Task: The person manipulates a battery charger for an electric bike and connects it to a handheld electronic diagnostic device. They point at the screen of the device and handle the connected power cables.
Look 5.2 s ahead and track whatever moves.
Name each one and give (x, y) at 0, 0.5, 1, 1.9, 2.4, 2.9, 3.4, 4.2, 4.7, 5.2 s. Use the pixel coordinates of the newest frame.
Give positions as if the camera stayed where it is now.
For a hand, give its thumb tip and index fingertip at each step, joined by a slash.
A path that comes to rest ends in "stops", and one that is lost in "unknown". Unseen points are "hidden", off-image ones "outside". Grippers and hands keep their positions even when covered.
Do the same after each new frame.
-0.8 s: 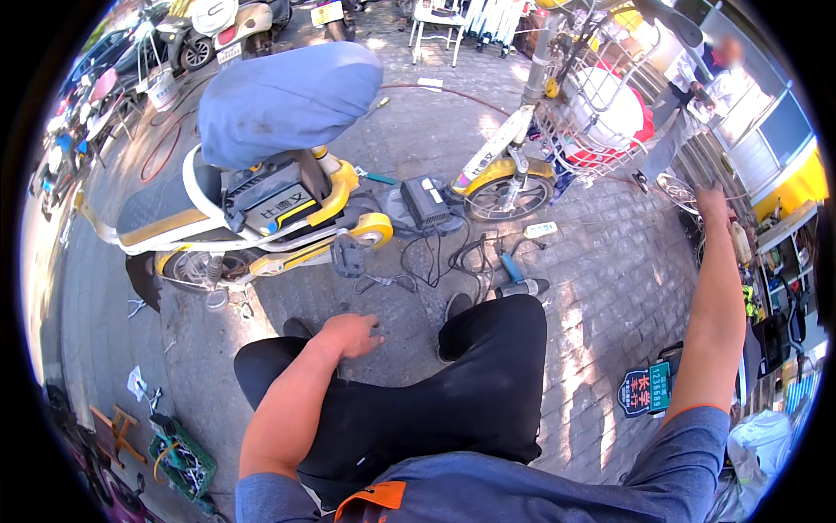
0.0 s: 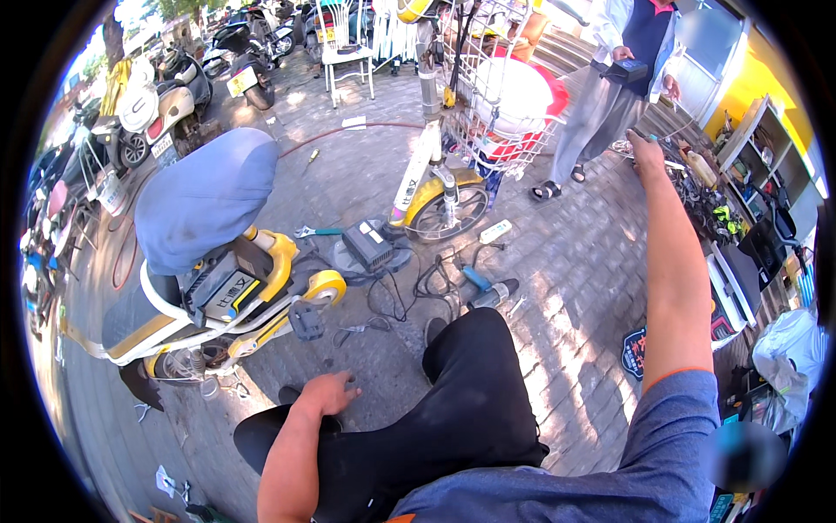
blue battery charger with black cables: (627, 73) (627, 73) (645, 155) (332, 346) (321, 346) (316, 367) (300, 365) (294, 348) (289, 339) (275, 345)
left hand: (358, 392)/(349, 379) (358, 392)/(348, 382) (366, 388)/(355, 376) (239, 315)/(284, 297) (224, 330)/(256, 304) (215, 321)/(231, 310) (212, 338)/(211, 309) (189, 274)/(199, 284) (197, 260)/(204, 271) (198, 260)/(208, 276)
right hand: (627, 130)/(638, 138) (652, 106)/(650, 127) (650, 159)/(635, 148) (363, 364)/(346, 319) (355, 374)/(351, 334) (338, 388)/(329, 344) (343, 383)/(328, 341) (308, 361)/(304, 339) (284, 351)/(279, 340) (279, 358)/(274, 344)

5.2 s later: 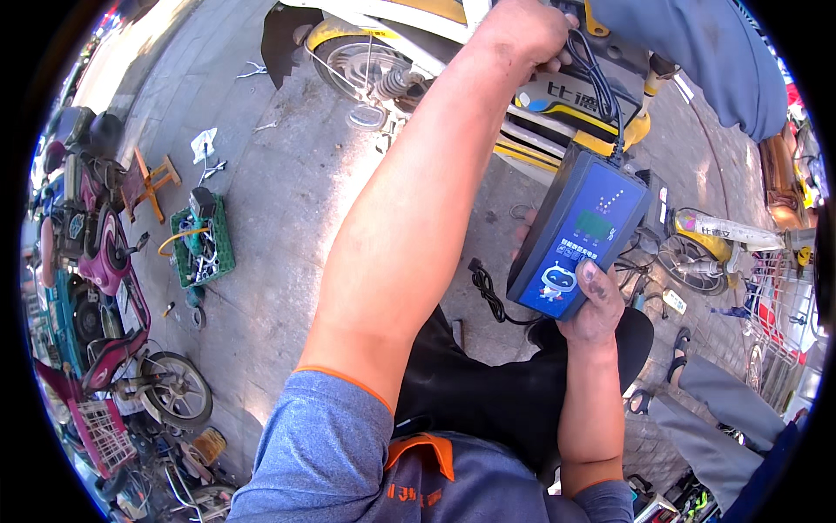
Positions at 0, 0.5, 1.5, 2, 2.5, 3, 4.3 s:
blue battery charger with black cables: (580, 233) (585, 231) (565, 224) (564, 219) (574, 208) (595, 186) (675, 200)
left hand: (573, 20)/(563, 47) (578, 13)/(562, 36) (556, 44)/(562, 1) (566, 41)/(573, 13) (551, 27)/outside (582, 209)/(585, 203) (665, 320)/(651, 319)
right hand: (584, 267)/(555, 210) (590, 258)/(559, 205) (584, 250)/(561, 200) (578, 245)/(557, 194) (588, 229)/(574, 184) (620, 225)/(604, 199) (657, 314)/(650, 296)

